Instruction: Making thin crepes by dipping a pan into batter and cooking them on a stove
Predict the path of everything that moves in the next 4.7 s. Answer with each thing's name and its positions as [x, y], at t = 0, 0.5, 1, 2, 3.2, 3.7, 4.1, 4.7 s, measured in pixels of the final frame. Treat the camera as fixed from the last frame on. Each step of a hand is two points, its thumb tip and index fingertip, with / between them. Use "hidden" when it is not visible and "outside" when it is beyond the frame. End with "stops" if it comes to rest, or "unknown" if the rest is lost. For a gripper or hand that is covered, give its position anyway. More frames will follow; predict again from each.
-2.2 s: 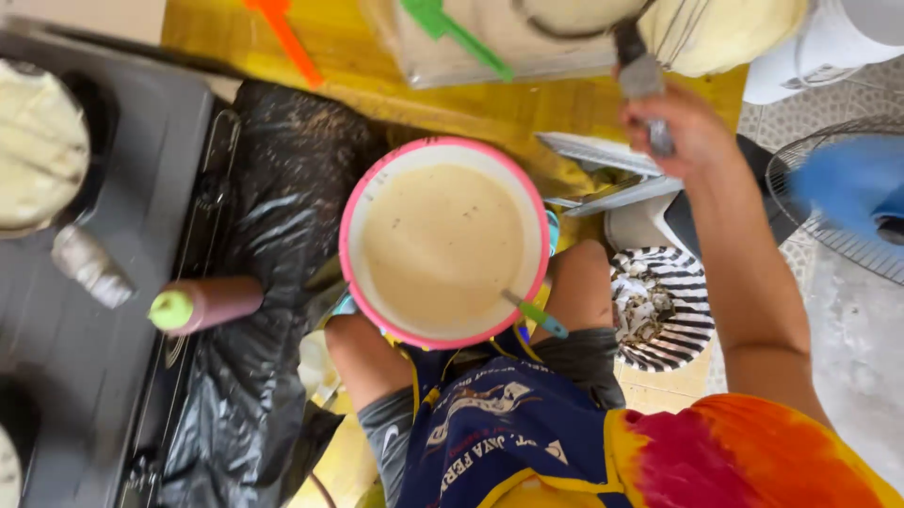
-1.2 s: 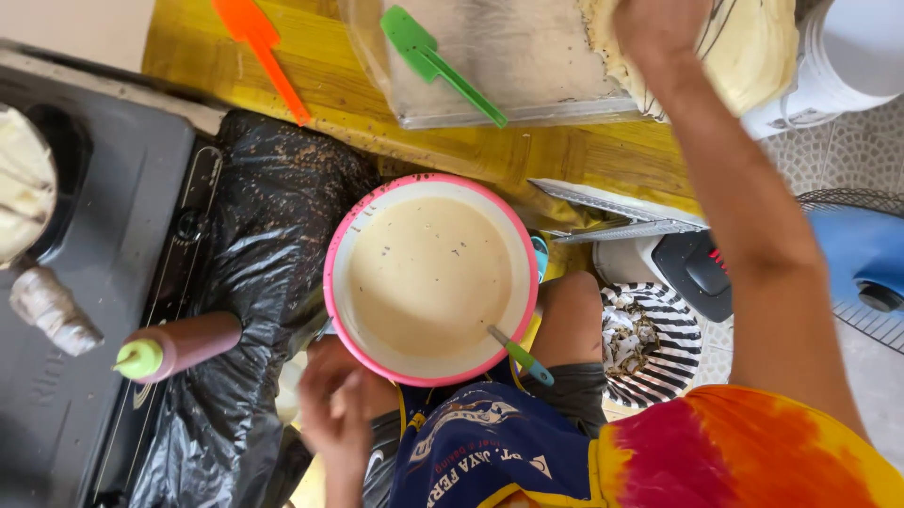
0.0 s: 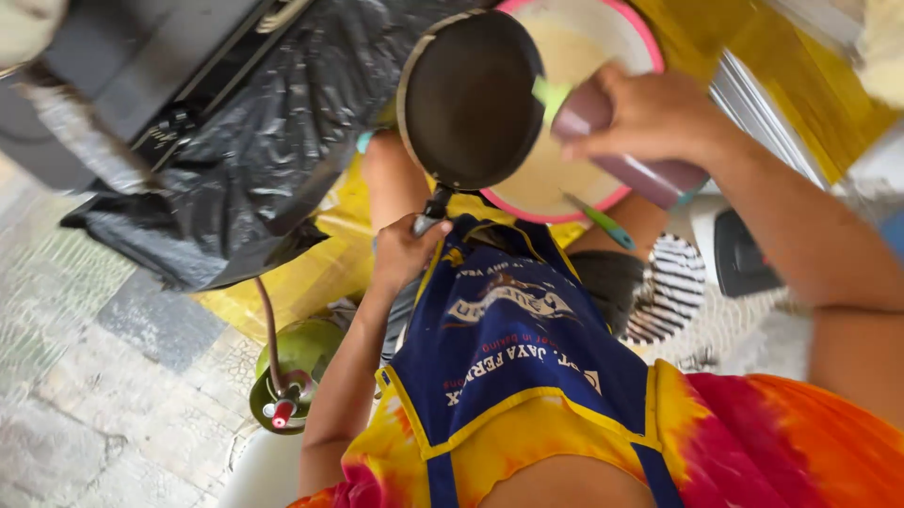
black crepe pan with wrapped handle: [470, 102] [591, 153] [502, 95] [519, 102] [499, 50] [540, 21] [600, 102] [629, 98]
squeeze bottle of chocolate sauce with green cap: [621, 138] [674, 197] [649, 107] outside stops
ladle with green handle: [596, 219] [596, 219] [596, 219] [614, 184] [654, 42] [660, 95] [680, 94] [747, 114]
left hand: [443, 228]/[432, 238] [524, 243]/[504, 256] [450, 225]/[441, 242] [464, 203]/[433, 209] [452, 128]/[447, 162] [514, 159]/[510, 174] [547, 141]/[521, 163] [551, 211]/[535, 220]
right hand: [575, 146]/[604, 88] [628, 209]/[667, 184] [620, 84]/[657, 52] [633, 195]/[634, 206] [702, 128]/[711, 89] [728, 193]/[737, 152] [706, 180]/[724, 149] [770, 214]/[791, 173]

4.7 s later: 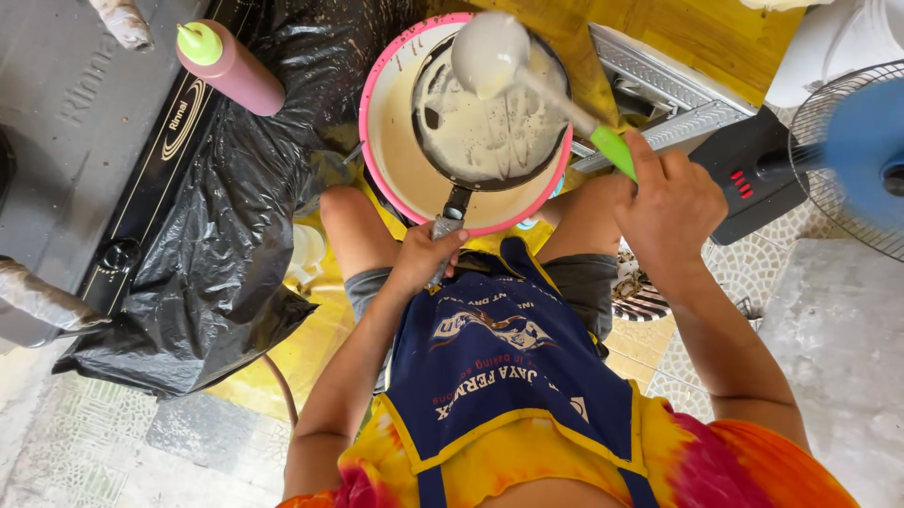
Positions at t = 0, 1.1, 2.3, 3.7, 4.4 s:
black crepe pan with wrapped handle: [490, 113] [493, 106] [448, 122] outside outside
black crepe pan with wrapped handle: [123, 21] [123, 21] [123, 21] outside outside
ladle with green handle: [551, 99] [489, 119] [527, 189] [546, 232] [546, 232]
left hand: [463, 232]/[455, 244] [453, 232]/[446, 243] [405, 219]/[376, 224] outside/[139, 17] [100, 137]/[186, 185]
right hand: [638, 170]/[630, 130] [592, 165]/[571, 138] [560, 218]/[554, 198] outside outside

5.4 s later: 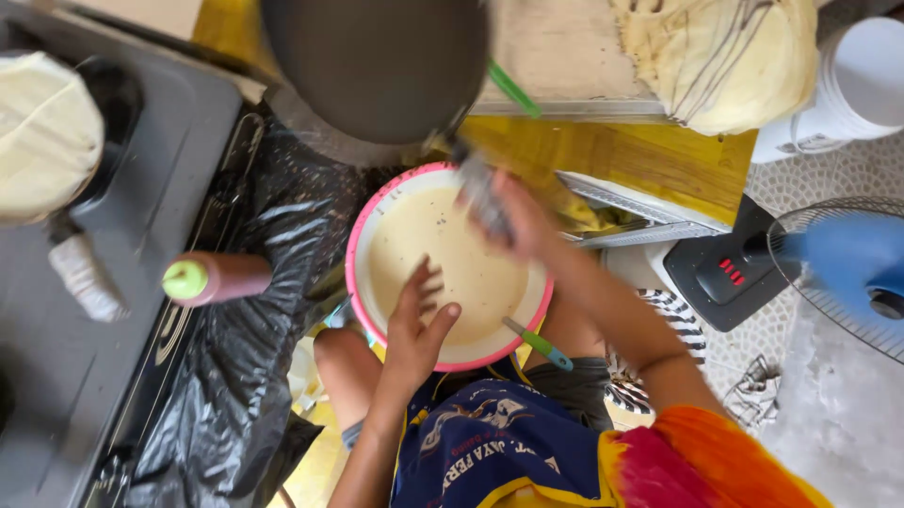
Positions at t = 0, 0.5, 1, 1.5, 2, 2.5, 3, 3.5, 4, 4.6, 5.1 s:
black crepe pan with wrapped handle: [376, 49] [29, 507] [335, 335] [473, 302] [401, 300] [54, 489] [379, 301] [411, 270] [393, 259] [383, 248] [460, 272]
squeeze bottle of chocolate sauce with green cap: [216, 278] [216, 278] [398, 286] [558, 348] [497, 261] [193, 268] [218, 273] stops
ladle with green handle: [534, 340] [534, 340] [534, 340] [534, 340] [534, 340] [534, 340] [519, 310] [549, 272] [471, 277] [452, 301] [495, 256]
left hand: [456, 306]/[426, 268] outside [365, 451]/[371, 463] [451, 406]/[450, 418] [388, 431]/[396, 435] outside [386, 410]/[379, 429] [389, 361]/[362, 366] [382, 332]/[386, 356] [417, 351]/[433, 355] [434, 331]/[435, 353]
right hand: [496, 163]/[480, 203] [237, 324]/[245, 235] [391, 291]/[391, 234] [538, 361]/[541, 301] [478, 269]/[489, 213] [211, 294]/[204, 234] [546, 301]/[550, 312] [622, 273]/[620, 264] [565, 297]/[542, 276] [559, 323]/[530, 305] [565, 297]/[560, 269]

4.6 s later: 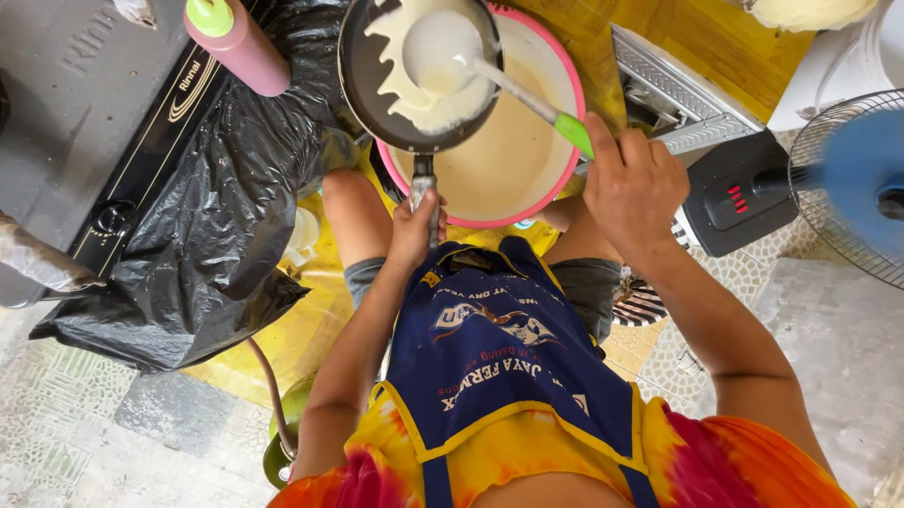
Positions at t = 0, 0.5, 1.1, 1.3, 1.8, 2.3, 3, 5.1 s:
black crepe pan with wrapped handle: [420, 68] [495, 110] [512, 104] [476, 109] [468, 131] [473, 94] [355, 12] hidden
black crepe pan with wrapped handle: [42, 261] [42, 261] [42, 261] [42, 261] [42, 261] [42, 261] outside hidden
ladle with green handle: [508, 87] [545, 88] [554, 82] [597, 108] [524, 191] [507, 191] hidden [550, 210]
left hand: [429, 189]/[441, 202] [456, 164]/[448, 192] [456, 203]/[448, 219] [430, 194]/[404, 198] [388, 198]/[390, 200] [396, 192]/[392, 192] [326, 188]/[324, 187] [309, 209]/[319, 205]
right hand: [606, 144]/[586, 113] [599, 154]/[604, 121] [610, 159]/[620, 123] [635, 175]/[643, 149] [563, 210]/[557, 203] [509, 207]/[514, 179] outside outside

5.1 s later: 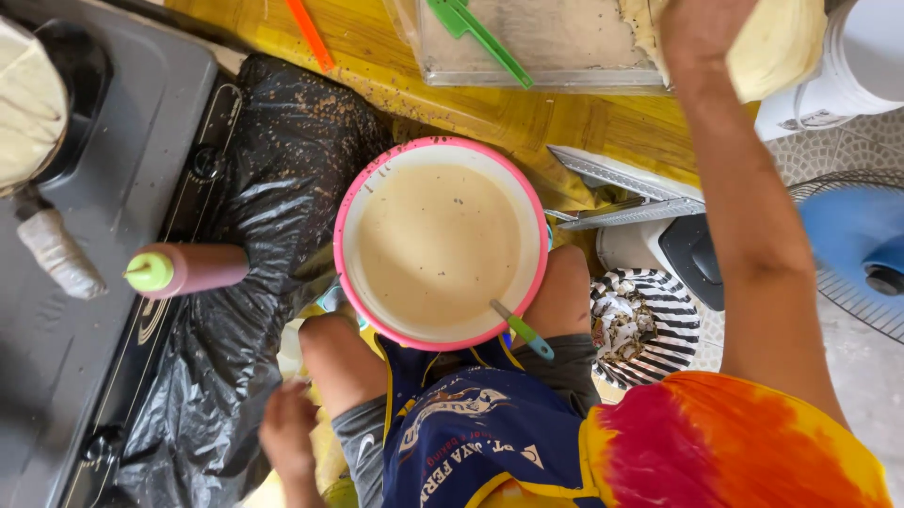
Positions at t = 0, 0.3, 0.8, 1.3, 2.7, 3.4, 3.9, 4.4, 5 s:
black crepe pan with wrapped handle: hidden [201, 182] [161, 395] [369, 298] [169, 359] [405, 263] [401, 241] [366, 252] [444, 229]
squeeze bottle of chocolate sauce with green cap: [186, 268] [186, 268] [186, 268] [439, 318] [199, 269] stops
ladle with green handle: [520, 327] [520, 327] [520, 327] [520, 327] hidden [534, 280] [482, 298] [438, 298] [465, 310]
left hand: [292, 395]/[301, 384] [393, 352]/[352, 313] outside [376, 428]/[383, 444] outside [381, 375]/[363, 387] [372, 347]/[375, 372] [352, 370]/[373, 383] [413, 324]/[425, 345]
right hand: [653, 5]/outside [394, 252]/[371, 291] [211, 304]/[205, 228] [425, 336]/[409, 270] [305, 284]/[296, 232] [590, 273]/[591, 270] [572, 303]/[561, 274] [534, 298]/[521, 274] [556, 323]/[546, 297]

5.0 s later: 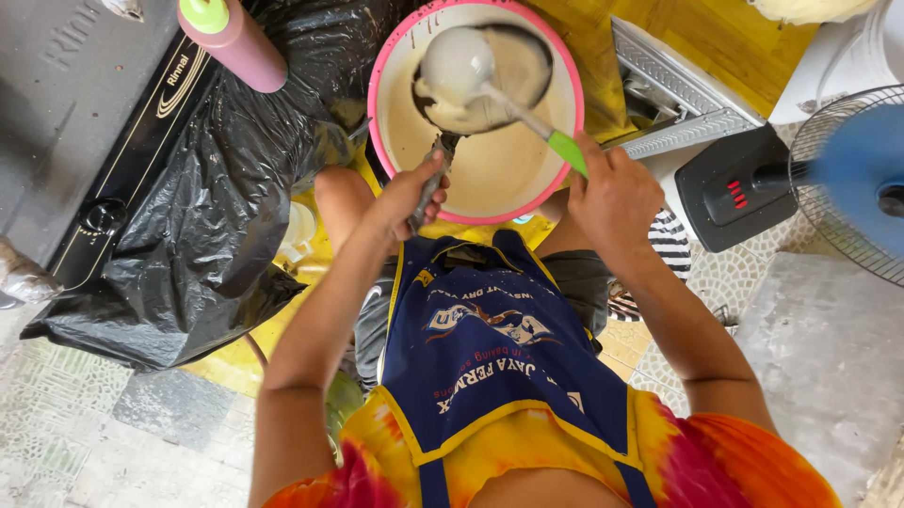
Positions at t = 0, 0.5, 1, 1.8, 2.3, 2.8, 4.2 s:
black crepe pan with wrapped handle: [124, 8] [124, 8] [124, 8] [124, 8] [124, 8] outside hidden
black crepe pan with wrapped handle: [483, 79] [497, 112] [464, 108] [459, 104] [438, 98] outside outside
ladle with green handle: [511, 107] [556, 90] [578, 110] [515, 194] [526, 204] [537, 214] [537, 214]
left hand: [438, 153]/[442, 184] [446, 210]/[437, 226] [415, 208]/[394, 216] [400, 209]/[385, 203] [418, 211]/[423, 216] outside/[226, 31] outside
right hand: [582, 171]/[583, 135] [602, 170]/[615, 138] [616, 173]/[627, 153] [526, 211]/[528, 195] outside outside outside

